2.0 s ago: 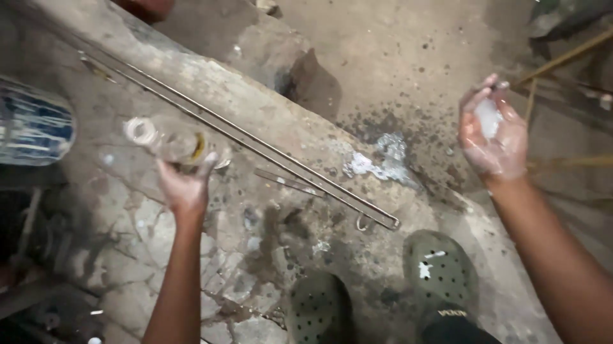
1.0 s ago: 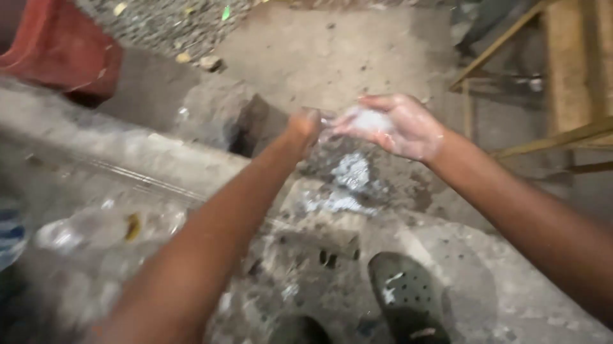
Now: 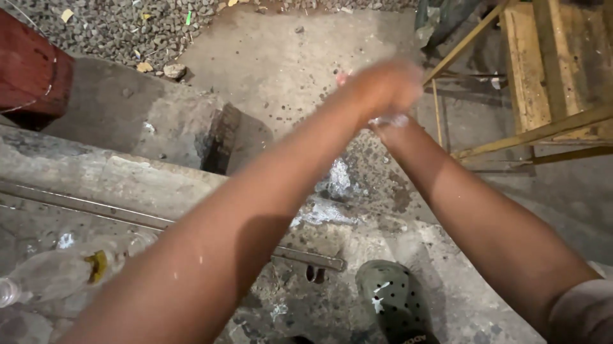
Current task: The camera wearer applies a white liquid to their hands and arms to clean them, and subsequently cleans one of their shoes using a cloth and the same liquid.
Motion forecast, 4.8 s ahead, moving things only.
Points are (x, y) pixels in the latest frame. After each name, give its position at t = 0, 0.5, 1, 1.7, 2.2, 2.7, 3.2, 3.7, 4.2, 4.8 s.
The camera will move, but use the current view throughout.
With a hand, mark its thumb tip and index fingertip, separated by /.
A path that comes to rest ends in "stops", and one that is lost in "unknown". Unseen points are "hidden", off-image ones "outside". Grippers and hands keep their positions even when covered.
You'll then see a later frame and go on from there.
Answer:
left hand: (404, 100)/(399, 103) (371, 87)/(382, 91) (368, 115)/(368, 85) (363, 124)/(361, 100) (332, 105)/(328, 88) (334, 102)/(354, 90) (369, 130)/(378, 114) (342, 128)/(346, 124) (339, 134)/(338, 101) (351, 128)/(316, 114)
right hand: (383, 66)/(368, 61) (386, 65)/(369, 56) (368, 114)/(367, 106) (331, 131)/(354, 114) (346, 137)/(344, 130) (351, 127)/(348, 115) (365, 117)/(359, 128) (340, 120)/(347, 90) (366, 121)/(356, 98) (327, 137)/(326, 101)

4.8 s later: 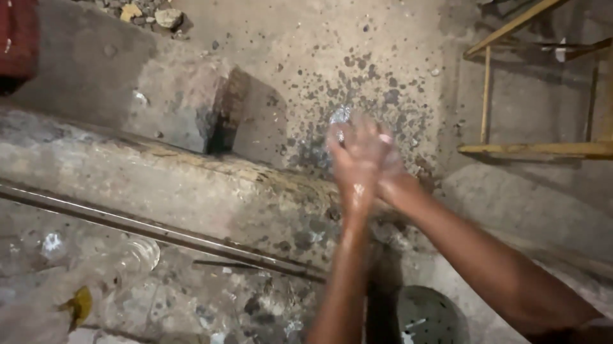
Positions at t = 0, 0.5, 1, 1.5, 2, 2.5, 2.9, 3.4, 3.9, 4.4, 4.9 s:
left hand: (379, 152)/(341, 130) (360, 172)/(352, 129) (388, 175)/(395, 170) (414, 148)/(407, 141) (349, 166)/(357, 157) (334, 156)/(362, 145) (322, 147)/(362, 132) (330, 144)/(322, 133) (354, 118)/(344, 113) (374, 142)/(328, 130) (425, 189)/(406, 149)
right hand: (349, 156)/(352, 118) (359, 140)/(342, 124) (334, 165)/(340, 170) (393, 120)/(357, 125) (350, 133)/(342, 114) (370, 130)/(376, 82) (393, 132)/(379, 111) (315, 187)/(312, 155) (358, 114)/(341, 110) (319, 119)/(328, 85) (333, 133)/(335, 98)

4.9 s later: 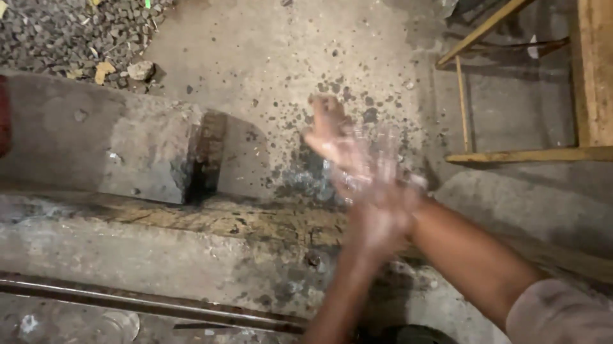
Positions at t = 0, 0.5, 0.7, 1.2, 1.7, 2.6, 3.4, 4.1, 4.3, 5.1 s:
clear plastic bottle with yellow label: (105, 332) (105, 332) (105, 332) (105, 332) (105, 332) (105, 332) (105, 332) outside outside outside
left hand: (400, 179)/(378, 140) (424, 189)/(381, 143) (437, 205)/(394, 150) (420, 195)/(369, 158) (421, 182)/(325, 147) (341, 168)/(347, 134) (92, 343)/outside (261, 331)/(224, 295) (263, 335)/(226, 302) (273, 340)/(233, 294)
right hand: (307, 128)/(305, 90) (347, 87)/(338, 91) (350, 84)/(338, 91) (358, 82)/(338, 88) (358, 70)/(331, 72) (332, 142)/(327, 142) (330, 186)/(339, 177) (287, 183)/(293, 204) (283, 187)/(291, 205) (280, 189)/(291, 206)

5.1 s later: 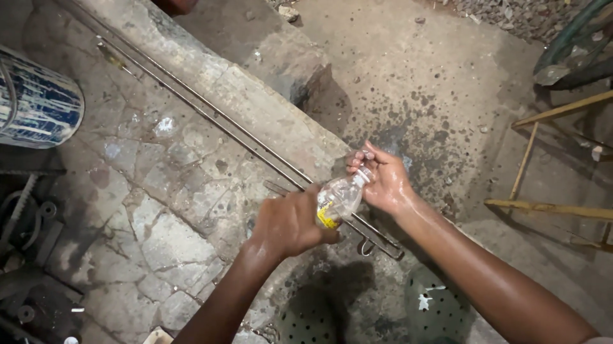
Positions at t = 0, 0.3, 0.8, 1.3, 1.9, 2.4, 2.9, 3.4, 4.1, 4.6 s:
clear plastic bottle with yellow label: (328, 207) (328, 208) (316, 202) (191, 152) (223, 156) stops
left hand: (339, 239)/(310, 201) (342, 240)/(312, 206) (332, 232)/(311, 180) (230, 167)/(182, 146) (325, 165)/(336, 175) (448, 102)/(447, 110) (537, 160)/(528, 165) (511, 197)/(511, 190) (487, 92)/(503, 67) (472, 101)/(486, 100)
right hand: (369, 140)/(373, 156) (369, 142)/(374, 158) (380, 137)/(381, 144) (427, 129)/(434, 135) (425, 114)/(429, 126) (489, 92)/(475, 98) (439, 115)/(435, 117) (424, 127)/(420, 123) (503, 103)/(487, 88) (501, 116)/(500, 121)

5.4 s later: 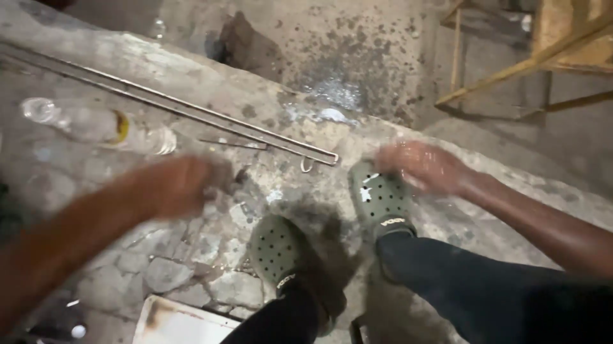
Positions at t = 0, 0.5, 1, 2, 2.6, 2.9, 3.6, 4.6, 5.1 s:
left hand: (210, 192)/(224, 184) (198, 241)/(205, 217) (201, 219)/(201, 201) (200, 220)/(199, 202) (207, 223)/(204, 206) (207, 223)/(204, 208) (198, 225)/(202, 216) (203, 222)/(206, 213) (204, 220)/(207, 212)
right hand: (398, 173)/(380, 156) (382, 166)/(357, 181) (396, 137)/(363, 150) (377, 183)/(401, 184) (365, 178)/(391, 183) (378, 182)/(399, 187) (375, 175)/(396, 178) (374, 171)/(390, 179) (379, 176)/(391, 182)

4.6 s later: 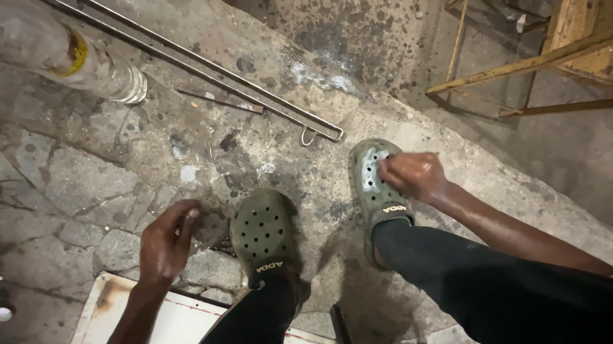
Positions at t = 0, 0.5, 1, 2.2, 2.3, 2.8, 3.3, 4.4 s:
left hand: (194, 213)/(197, 204) (195, 211)/(197, 202) (195, 210)/(202, 201) (387, 112)/(397, 82) (375, 113)/(365, 86) (388, 83)/(369, 50) (394, 84)/(374, 43) outside
right hand: (381, 164)/(396, 173) (381, 170)/(392, 177) (398, 139)/(365, 143) (487, 136)/(481, 128) (483, 135)/(476, 127) (472, 136)/(462, 129) (453, 141)/(445, 133) unknown

